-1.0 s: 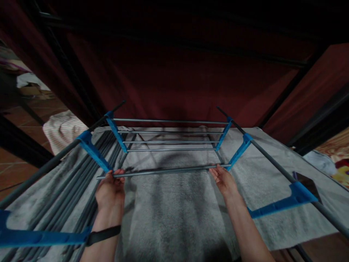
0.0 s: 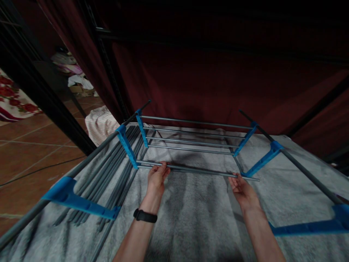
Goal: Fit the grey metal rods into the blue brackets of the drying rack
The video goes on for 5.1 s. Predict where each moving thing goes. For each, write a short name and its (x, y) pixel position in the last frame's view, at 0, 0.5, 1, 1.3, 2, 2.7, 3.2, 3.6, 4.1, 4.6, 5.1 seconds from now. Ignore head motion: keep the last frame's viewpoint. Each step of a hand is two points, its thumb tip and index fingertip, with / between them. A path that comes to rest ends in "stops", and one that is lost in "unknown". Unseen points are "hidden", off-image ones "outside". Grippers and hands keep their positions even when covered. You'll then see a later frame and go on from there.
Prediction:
grey metal rod: (195, 170) (193, 170) (193, 175) (194, 175) (193, 177) (188, 175) (185, 173) (185, 173) (183, 173) (184, 172) (188, 171)
left hand: (167, 163)/(163, 166) (184, 167)/(184, 174) (187, 179)/(193, 174) (186, 179)/(191, 174) (186, 182)/(193, 177) (180, 177)/(186, 175) (181, 175)/(180, 172) (185, 175)/(184, 171) (182, 175)/(182, 173) stops
right hand: (236, 177)/(239, 176) (222, 175)/(225, 176) (221, 174)/(224, 176) (222, 176)/(224, 176) (225, 177)/(224, 176) (224, 177)/(226, 175) (228, 174)/(229, 173) (231, 171)/(234, 173) (231, 169)/(233, 171) (241, 170)/(240, 170) (256, 170)/(256, 170)

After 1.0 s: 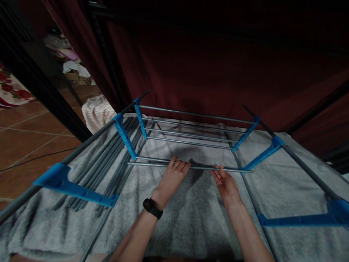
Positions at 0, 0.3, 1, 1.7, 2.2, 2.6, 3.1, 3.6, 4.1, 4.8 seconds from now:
grey metal rod: (191, 167) (192, 168) (191, 169) (186, 168) (183, 165) (183, 166) (182, 166) (182, 164) (187, 163) (201, 158)
left hand: (185, 171)/(191, 166) (183, 171)/(189, 167) (184, 174)/(191, 170) (178, 169)/(184, 167) (179, 167)/(178, 165) (183, 168)/(182, 164) (180, 167)/(180, 165) (179, 166)/(181, 163) (180, 165)/(182, 163) (186, 163)/(188, 161)
right hand: (220, 168)/(222, 170) (220, 169)/(222, 169) (223, 170)/(222, 170) (222, 170)/(224, 169) (226, 167)/(227, 167) (229, 164)/(233, 167) (229, 163)/(232, 165) (239, 164)/(239, 164) (255, 164)/(254, 165) (230, 155)/(230, 152)

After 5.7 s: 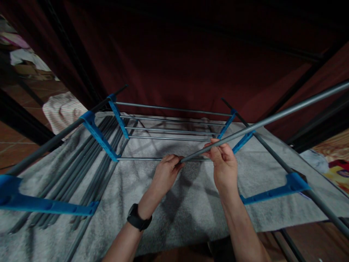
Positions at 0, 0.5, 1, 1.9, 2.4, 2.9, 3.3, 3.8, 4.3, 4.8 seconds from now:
grey metal rod: (224, 141) (209, 108) (130, 120) (151, 145) (156, 149) (166, 155) (168, 156) stops
left hand: (183, 164)/(185, 162) (189, 167)/(191, 167) (172, 151)/(168, 139) (157, 143)/(153, 142) (167, 148)/(163, 147) (144, 150)/(145, 152) (139, 155)/(141, 155) (141, 158)/(143, 156) (141, 158)/(144, 156) (141, 154)/(143, 155)
right hand: (213, 148)/(212, 140) (190, 158)/(186, 152) (193, 159)/(187, 152) (224, 158)/(228, 154) (227, 158)/(229, 156) (223, 155)/(226, 158) (222, 155)/(223, 155) stops

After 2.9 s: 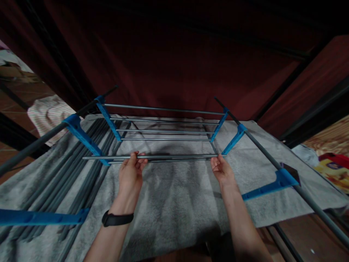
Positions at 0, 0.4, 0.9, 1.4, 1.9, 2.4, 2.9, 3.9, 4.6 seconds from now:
grey metal rod: (159, 157) (162, 158) (163, 158) (164, 158) (163, 156) (162, 153) stops
left hand: (135, 152)/(137, 155) (131, 158)/(132, 158) (133, 161)/(135, 159) (133, 161)/(136, 159) (133, 157)/(134, 158) (133, 149)/(134, 153) (133, 154)/(126, 157) (103, 155)/(98, 150) (103, 155)/(99, 151)
right hand: (217, 154)/(220, 157) (216, 154)/(217, 154) (217, 153)/(218, 154) (217, 154)/(219, 154) (215, 154)/(217, 153) (194, 153)/(195, 153) (187, 152)/(189, 152) stops

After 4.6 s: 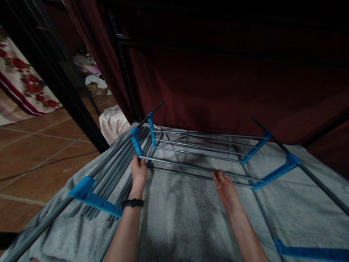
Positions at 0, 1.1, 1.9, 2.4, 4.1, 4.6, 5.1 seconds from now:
drying rack frame with blue brackets: (198, 166) (199, 166) (201, 166) (201, 167) (191, 161) (192, 162) (195, 162)
right hand: (221, 173)/(222, 175) (220, 173)/(222, 176) (220, 173)/(222, 178) (220, 173)/(221, 179) (262, 185)/(267, 179) (257, 182)/(259, 175) (255, 180)/(259, 180)

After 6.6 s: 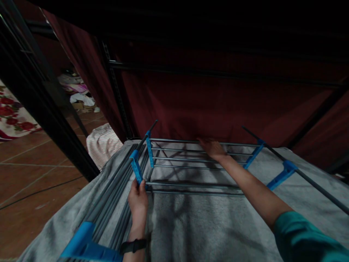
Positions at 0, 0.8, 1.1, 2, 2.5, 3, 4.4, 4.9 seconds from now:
left hand: (144, 182)/(142, 178) (153, 183)/(152, 179) (157, 149)/(152, 139) unknown

